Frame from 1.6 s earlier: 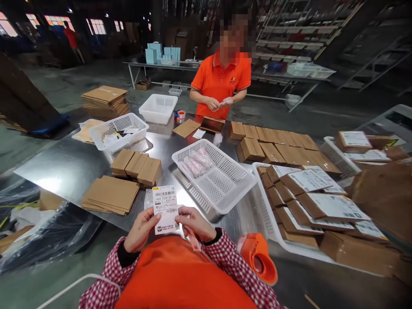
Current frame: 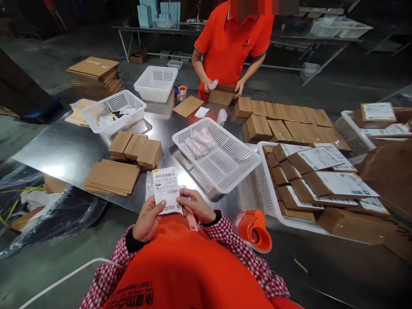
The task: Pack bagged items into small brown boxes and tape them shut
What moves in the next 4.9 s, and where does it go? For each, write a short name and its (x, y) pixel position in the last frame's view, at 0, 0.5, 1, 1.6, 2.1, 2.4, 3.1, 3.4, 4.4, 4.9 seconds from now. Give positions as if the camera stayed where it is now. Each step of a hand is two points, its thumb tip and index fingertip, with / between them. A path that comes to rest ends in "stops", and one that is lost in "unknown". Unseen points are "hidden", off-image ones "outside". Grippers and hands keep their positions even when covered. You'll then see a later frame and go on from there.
slim pink product carton: (191, 220) (192, 220) (191, 220) (191, 221) (191, 222) (192, 222) (188, 195) (189, 200) (176, 200) (177, 200)
left hand: (167, 199)/(169, 188) (167, 200)/(169, 188) (166, 200)/(168, 187) (167, 201)/(168, 188) (167, 201)/(169, 189) (167, 201)/(169, 188) (160, 199)/(158, 188) (165, 206)/(165, 197) stops
right hand: (176, 198)/(176, 200) (176, 199)/(176, 200) (176, 200)/(176, 201) (176, 200)/(177, 201) (176, 201)/(176, 202) (176, 201)/(175, 202) (194, 190)/(197, 183) (198, 193)/(199, 185) (189, 198)/(186, 195) (190, 202)/(187, 190)

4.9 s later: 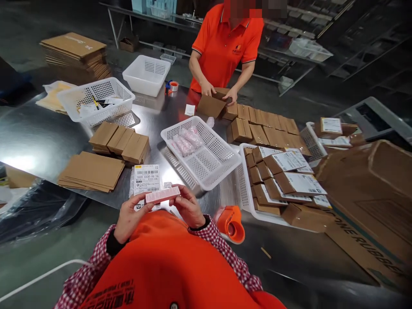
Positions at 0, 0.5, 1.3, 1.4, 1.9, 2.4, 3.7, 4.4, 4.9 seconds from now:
slim pink product carton: (162, 196) (154, 200) (153, 200) (153, 200) (153, 200) (153, 200) (164, 198) stops
left hand: (152, 203)/(151, 195) (145, 184)/(149, 193) (146, 184)/(150, 193) (146, 185)/(150, 193) (145, 185)/(149, 194) (146, 184)/(149, 193) (145, 195)/(133, 175) stops
right hand: (176, 199)/(173, 186) (154, 219)/(159, 202) (152, 222)/(158, 203) (152, 221)/(158, 203) (153, 221)/(159, 203) (153, 220)/(159, 202) (168, 211)/(170, 201) stops

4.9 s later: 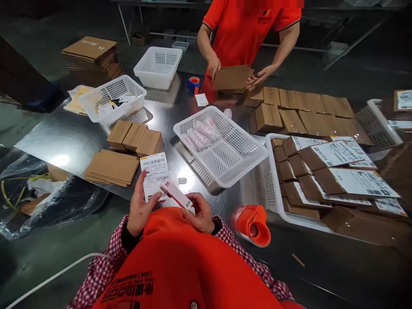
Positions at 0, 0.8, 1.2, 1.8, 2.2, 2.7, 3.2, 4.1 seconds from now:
white shipping label: (156, 177) (156, 176) (157, 179) (146, 183) (156, 182) (151, 178) (154, 179) (156, 177)
slim pink product carton: (176, 195) (175, 194) (164, 202) (152, 205) (159, 205) (155, 206) (157, 209) (160, 208)
small flat packet: (182, 180) (182, 180) (182, 180) (185, 181) (183, 177) (167, 187) (169, 188) (171, 187)
left hand: (159, 192)/(143, 171) (158, 191)/(144, 170) (157, 192)/(146, 174) (147, 192)/(137, 178) (158, 194)/(157, 184) (154, 193)/(153, 183) (157, 197)/(155, 186) (157, 196)/(156, 184)
right hand: (181, 209)/(183, 198) (180, 209)/(183, 199) (173, 218)/(173, 203) (186, 183)/(187, 182) (180, 183)/(179, 180) (161, 191)/(162, 185) (162, 197)/(169, 182) (165, 196)/(171, 182)

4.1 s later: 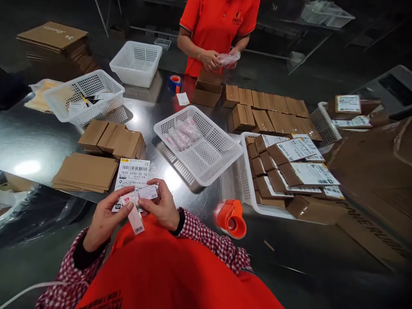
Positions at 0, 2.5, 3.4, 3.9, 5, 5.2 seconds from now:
white shipping label: (130, 182) (161, 210) stops
slim pink product carton: (134, 215) (171, 199) (147, 202) (147, 204) (128, 206) (123, 193)
clear bubble wrap bag: hidden (134, 180) (134, 200) (137, 202) (123, 202) (122, 185)
left hand: (132, 202)/(132, 189) (142, 185)/(145, 185) (142, 186)/(142, 189) unknown
right hand: (138, 202)/(147, 186) (154, 186)/(154, 181) (142, 181)/(144, 186) (147, 192)/(150, 192) (146, 195)/(139, 194) (137, 189)/(139, 184)

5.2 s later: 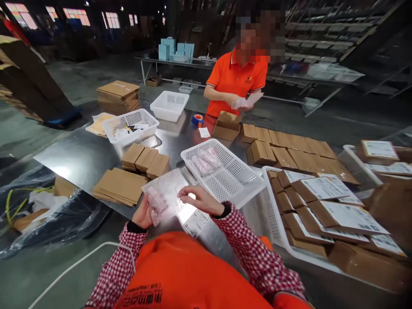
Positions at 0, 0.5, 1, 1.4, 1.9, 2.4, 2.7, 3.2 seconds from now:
slim pink product carton: (155, 207) (166, 197) (176, 217) (170, 223) (173, 214) (173, 213) (172, 209) (169, 212)
clear bubble wrap bag: (164, 197) (169, 186) (176, 198) (173, 204) (176, 199) (173, 199) (175, 196) (170, 199)
left hand: (149, 192)/(158, 189) (160, 189)/(161, 184) (173, 209)/(172, 207) (165, 212)/(168, 209) (167, 206)/(167, 208) (161, 205)/(156, 199) (169, 209)/(165, 204) (167, 201)/(169, 203)
right hand: (180, 200)/(178, 198) (190, 175)/(183, 172) (186, 208)/(185, 209) (181, 213)/(177, 211) (184, 203)/(186, 212) (184, 204)/(184, 206) (183, 205)/(184, 205) (192, 204)/(191, 200)

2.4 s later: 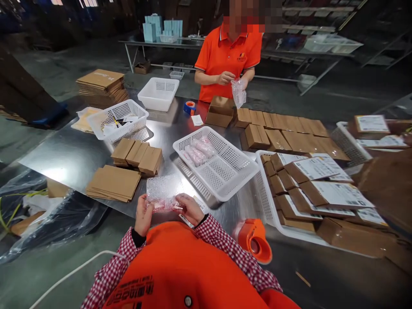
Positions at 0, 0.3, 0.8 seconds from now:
left hand: (153, 200)/(148, 194) (161, 203)/(157, 198) (159, 196)/(162, 197)
right hand: (176, 197)/(177, 199) (176, 197)/(177, 197) (184, 196)/(184, 192)

